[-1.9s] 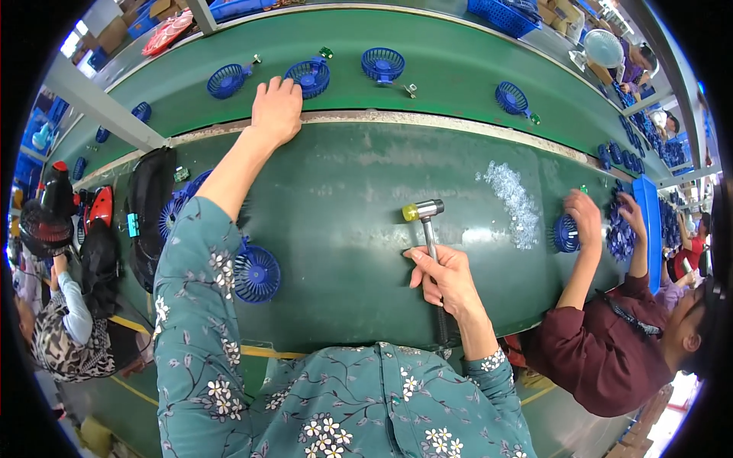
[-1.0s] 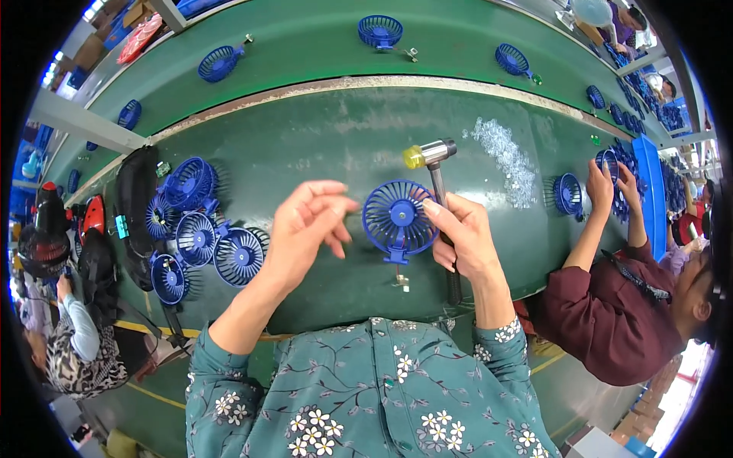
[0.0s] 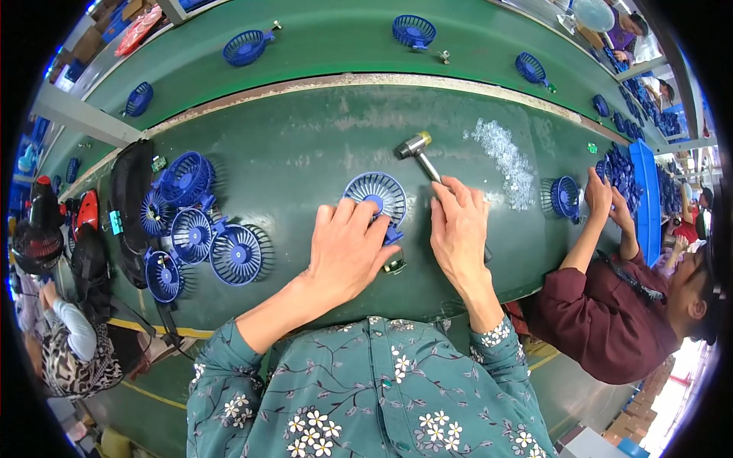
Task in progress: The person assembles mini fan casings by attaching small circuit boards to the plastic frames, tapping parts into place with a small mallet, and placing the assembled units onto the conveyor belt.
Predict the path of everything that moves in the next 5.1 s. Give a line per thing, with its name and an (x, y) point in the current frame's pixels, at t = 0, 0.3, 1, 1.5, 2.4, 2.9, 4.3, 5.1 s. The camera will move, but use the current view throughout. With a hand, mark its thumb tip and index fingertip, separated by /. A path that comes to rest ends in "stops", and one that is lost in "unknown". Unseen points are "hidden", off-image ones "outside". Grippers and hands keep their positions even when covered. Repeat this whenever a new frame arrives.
blue fan casing with circuit board: (374, 202) (382, 200) (388, 195) (367, 204) (366, 205) (363, 207) (362, 205) (371, 254)
left hand: (387, 253)/(386, 220) (396, 235)/(383, 217) (387, 223)/(384, 208) (365, 212)/(359, 201) (375, 232)/(372, 210) (375, 241)/(377, 215) (376, 247)/(378, 228) (387, 257)/(380, 234)
right hand: (442, 200)/(440, 181) (412, 238)/(420, 239) (405, 230)/(411, 225) (394, 247)/(383, 226) (391, 247)/(391, 238) (396, 253)/(401, 249) (406, 246)/(407, 243) (394, 253)/(394, 239)

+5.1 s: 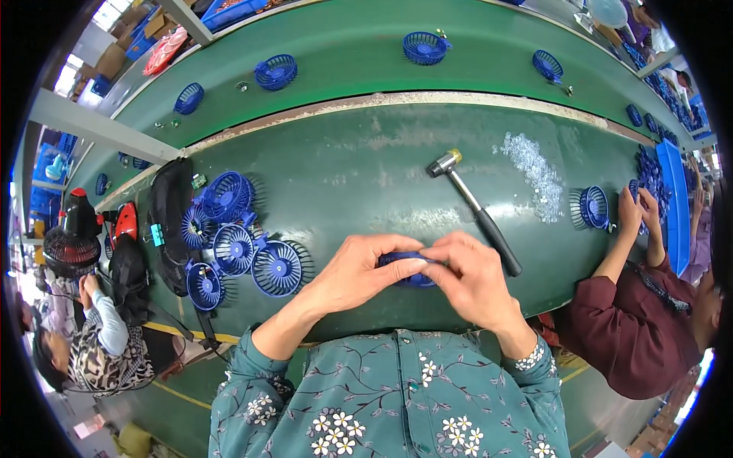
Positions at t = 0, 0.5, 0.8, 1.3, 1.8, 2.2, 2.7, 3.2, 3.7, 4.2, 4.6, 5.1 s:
small mallet with yellow tip: (473, 205) (469, 198) (480, 197) (530, 211) (544, 201) (545, 196) (525, 218) (488, 216) (464, 220) (467, 222) (460, 239) (468, 237)
blue fan casing with circuit board: (407, 268) (406, 239) (407, 240) (406, 240) (411, 255) (411, 255) (411, 255) (418, 253) (418, 248) (419, 254) (411, 250) (415, 240)
blue fan casing with circuit board: (276, 72) (276, 72) (276, 72) (276, 72) (276, 72) (324, 70) (357, 127) (308, 205) stops
left hand: (422, 271)/(415, 249) (415, 271)/(418, 244) (414, 270)/(418, 243) (409, 270)/(415, 245) (382, 163)/(382, 134) (341, 97)/(340, 88) (354, 151)/(344, 147) (430, 273)/(406, 218) (420, 275)/(423, 222) (423, 277)/(419, 222) (418, 271)/(407, 218) (420, 260)/(401, 212)
right hand: (428, 267)/(428, 253) (452, 212)/(459, 207) (482, 206)/(481, 196) (517, 209)/(523, 213) (540, 203)/(544, 206) (539, 199)/(545, 206) (506, 214)/(504, 217) (474, 215)/(468, 225) (452, 221)/(444, 234) (452, 226)/(442, 233) (440, 248)/(442, 241) (447, 243)/(448, 242)

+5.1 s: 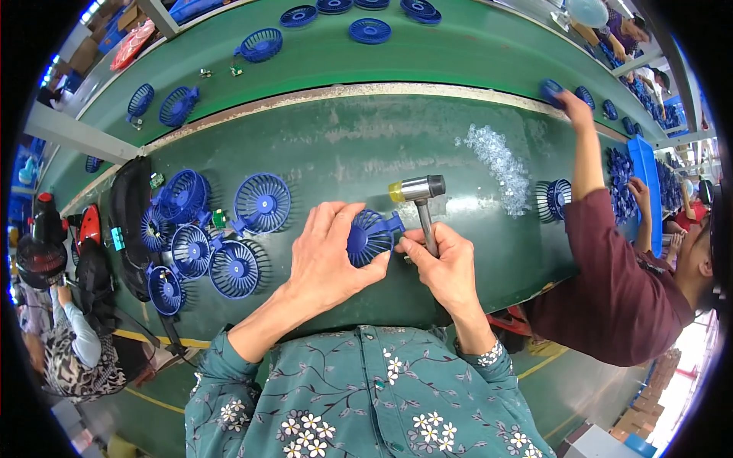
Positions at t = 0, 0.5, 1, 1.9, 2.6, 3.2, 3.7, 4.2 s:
small mallet with yellow tip: (428, 231) (445, 207) (500, 239) (435, 204) (415, 224) (435, 201) stops
blue fan casing with circuit board: (369, 238) (369, 228) (476, 68) stops
blue fan casing with circuit board: (178, 106) (178, 106) (194, 90) (376, 222) (351, 199) (354, 211) (352, 212) (336, 215)
left hand: (379, 257)/(357, 208) (385, 225)/(370, 205) (212, 100)/(203, 94) (326, 200)/(332, 196) (346, 219)/(351, 218) (346, 234)/(336, 239) (374, 258)/(371, 229) (347, 243)/(343, 222)
right hand: (406, 238)/(408, 237) (424, 218)/(426, 214) (477, 217)/(466, 232) (412, 215)/(410, 210) (386, 232)/(387, 231) (423, 214)/(430, 197) (394, 252)/(399, 251) (368, 256)/(368, 244)

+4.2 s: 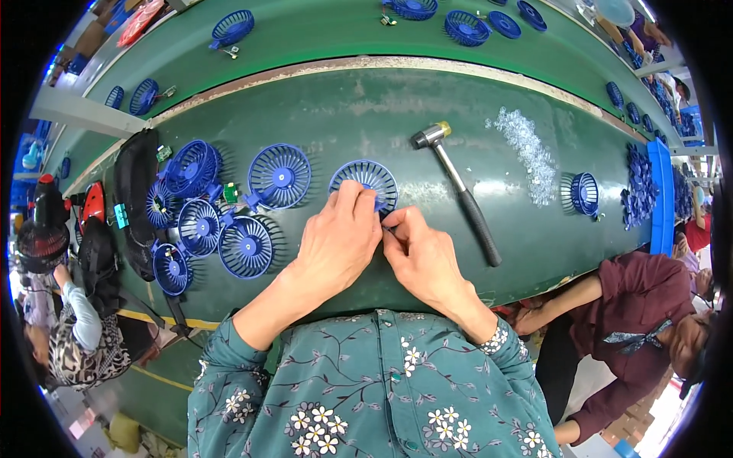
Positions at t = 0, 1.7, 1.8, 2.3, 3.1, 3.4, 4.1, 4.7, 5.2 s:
left hand: (369, 222)/(367, 200) (379, 238)/(380, 211) (381, 242)/(383, 213) (384, 239)/(386, 214) (381, 246)/(382, 223) (378, 235)/(371, 214) (353, 208)/(353, 196) (356, 210)/(356, 195) (369, 228)/(371, 201)
right hand: (391, 237)/(391, 224) (404, 244)/(407, 241) (406, 244)/(411, 244) (410, 242)/(413, 242) (406, 246)/(411, 245) (409, 252)/(412, 250) (391, 255)/(379, 217) (389, 248)/(378, 217) (390, 247)/(384, 224)

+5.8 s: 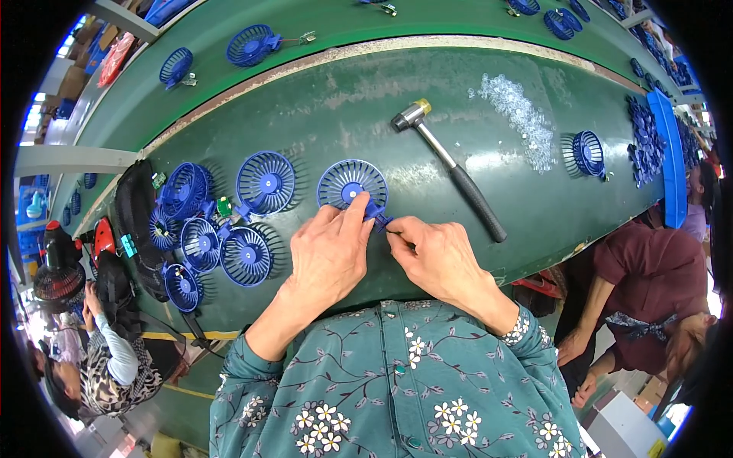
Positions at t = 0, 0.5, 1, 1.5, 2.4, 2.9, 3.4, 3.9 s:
blue fan casing with circuit board: (352, 192) (352, 192) (351, 193) (348, 192) (355, 194) (360, 200) (374, 249) (376, 220)
left hand: (367, 225)/(364, 197) (376, 239)/(374, 211) (376, 231)/(374, 207) (373, 230)/(370, 211) (365, 245)/(364, 223) (370, 248)/(363, 222) (374, 228)/(373, 220) (377, 247)/(380, 211)
right hand: (396, 237)/(398, 231) (399, 235)/(405, 234) (402, 233)/(407, 232) (395, 232)/(399, 229) (392, 248)/(381, 230) (394, 250)/(378, 226) (380, 236)/(390, 227) (386, 190)/(394, 189)

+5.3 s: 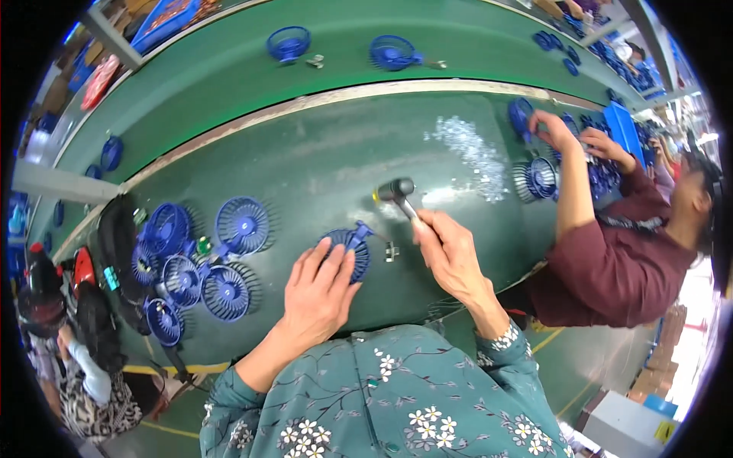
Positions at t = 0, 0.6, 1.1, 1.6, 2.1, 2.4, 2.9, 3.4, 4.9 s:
small mallet with yellow tip: (416, 220) (440, 200) (429, 187) (404, 218) (398, 214) (413, 210) (458, 143) (478, 88) (397, 205)
blue fan casing with circuit board: (344, 255) (338, 262) (338, 259) (358, 264) (357, 262) (341, 248) (339, 225) (305, 230) (357, 233)
blue fan casing with circuit board: (392, 52) (392, 52) (392, 52) (392, 52) (392, 52) (392, 52) (392, 52) (466, 58) (510, 220)
left hand: (350, 288)/(350, 256) (346, 295)/(346, 260) (356, 281)/(326, 228) (368, 293)/(353, 228) (368, 293)/(349, 226) (362, 282)/(332, 220) (344, 246)/(336, 219) (317, 270)/(312, 258) (329, 274)/(338, 268)
right hand: (417, 227)/(414, 218) (424, 200)/(431, 202) (417, 186)/(425, 187) (396, 224)/(385, 233) (389, 219)/(380, 231) (403, 209)/(406, 209) (440, 138)/(438, 144) (460, 66)/(460, 69) (380, 211)/(371, 218)

